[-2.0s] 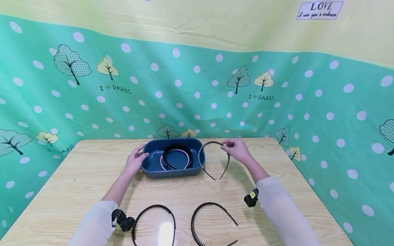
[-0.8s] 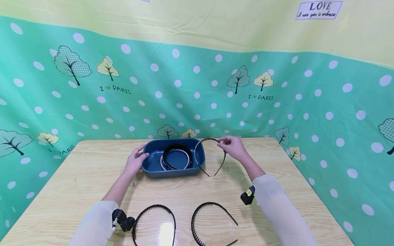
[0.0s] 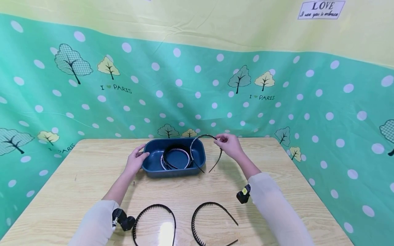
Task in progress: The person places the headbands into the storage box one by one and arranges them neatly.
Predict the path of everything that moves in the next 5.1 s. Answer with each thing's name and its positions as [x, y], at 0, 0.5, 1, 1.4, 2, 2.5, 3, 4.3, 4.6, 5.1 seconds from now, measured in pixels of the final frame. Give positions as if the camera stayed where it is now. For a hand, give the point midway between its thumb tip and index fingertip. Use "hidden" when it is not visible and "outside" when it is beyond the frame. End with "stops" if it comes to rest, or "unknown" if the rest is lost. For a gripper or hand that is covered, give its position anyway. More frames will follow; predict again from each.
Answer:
thin black toothed headband: [206, 152] [205, 150] [203, 147] [201, 146] [197, 144] [194, 143] [191, 145] [184, 151] stops
right hand: [213, 140] [212, 139] [211, 137] [209, 135] [206, 133] [203, 134] [199, 136] [190, 140] stops

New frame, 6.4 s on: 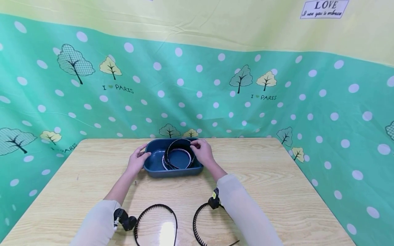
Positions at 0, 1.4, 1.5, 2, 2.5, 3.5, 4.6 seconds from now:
right hand: [188, 145] [187, 148] [187, 148] [187, 146] [188, 145] [194, 149] [200, 166]

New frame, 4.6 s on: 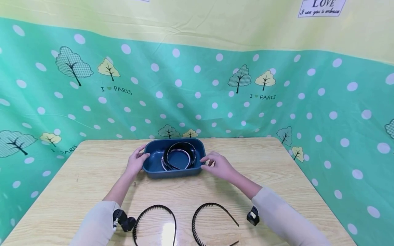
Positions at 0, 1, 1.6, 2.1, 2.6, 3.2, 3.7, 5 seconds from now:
black toothed headband: [214, 226] [214, 226] [214, 226] [214, 225] [214, 225] [214, 225] [213, 222] [209, 213]
right hand: [199, 166] [198, 194] [198, 208] [200, 212] [198, 212] [199, 211] [200, 205] [200, 193]

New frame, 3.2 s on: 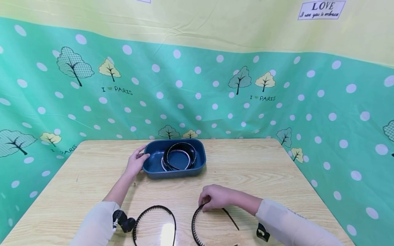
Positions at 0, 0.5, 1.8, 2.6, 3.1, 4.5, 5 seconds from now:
black toothed headband: [214, 226] [213, 223] [209, 213] [206, 207] [203, 202] [200, 188] [198, 181]
right hand: [199, 211] [200, 206] [200, 194] [201, 186] [202, 182] [202, 169] [203, 162]

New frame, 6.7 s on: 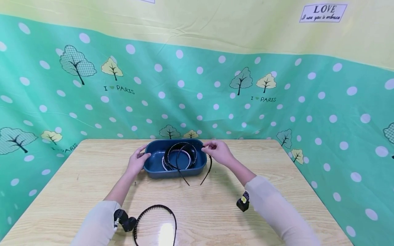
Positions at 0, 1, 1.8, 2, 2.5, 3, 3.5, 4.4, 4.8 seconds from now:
black toothed headband: [194, 163] [192, 154] [190, 147] [190, 146] [187, 147] [184, 151] [182, 152] stops
right hand: [200, 149] [199, 142] [199, 136] [199, 136] [195, 138] [192, 140] [190, 142] [188, 144] [188, 145]

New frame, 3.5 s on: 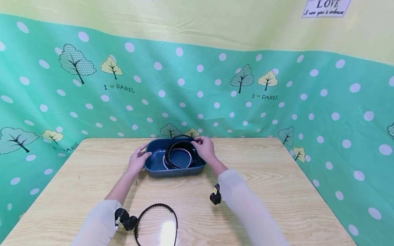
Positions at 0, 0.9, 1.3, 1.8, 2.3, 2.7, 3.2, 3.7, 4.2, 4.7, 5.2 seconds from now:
right hand: [191, 141] [189, 143] [189, 144] [188, 144] [189, 143] [188, 144] [185, 148] [182, 153] [176, 162] [169, 173] [161, 187]

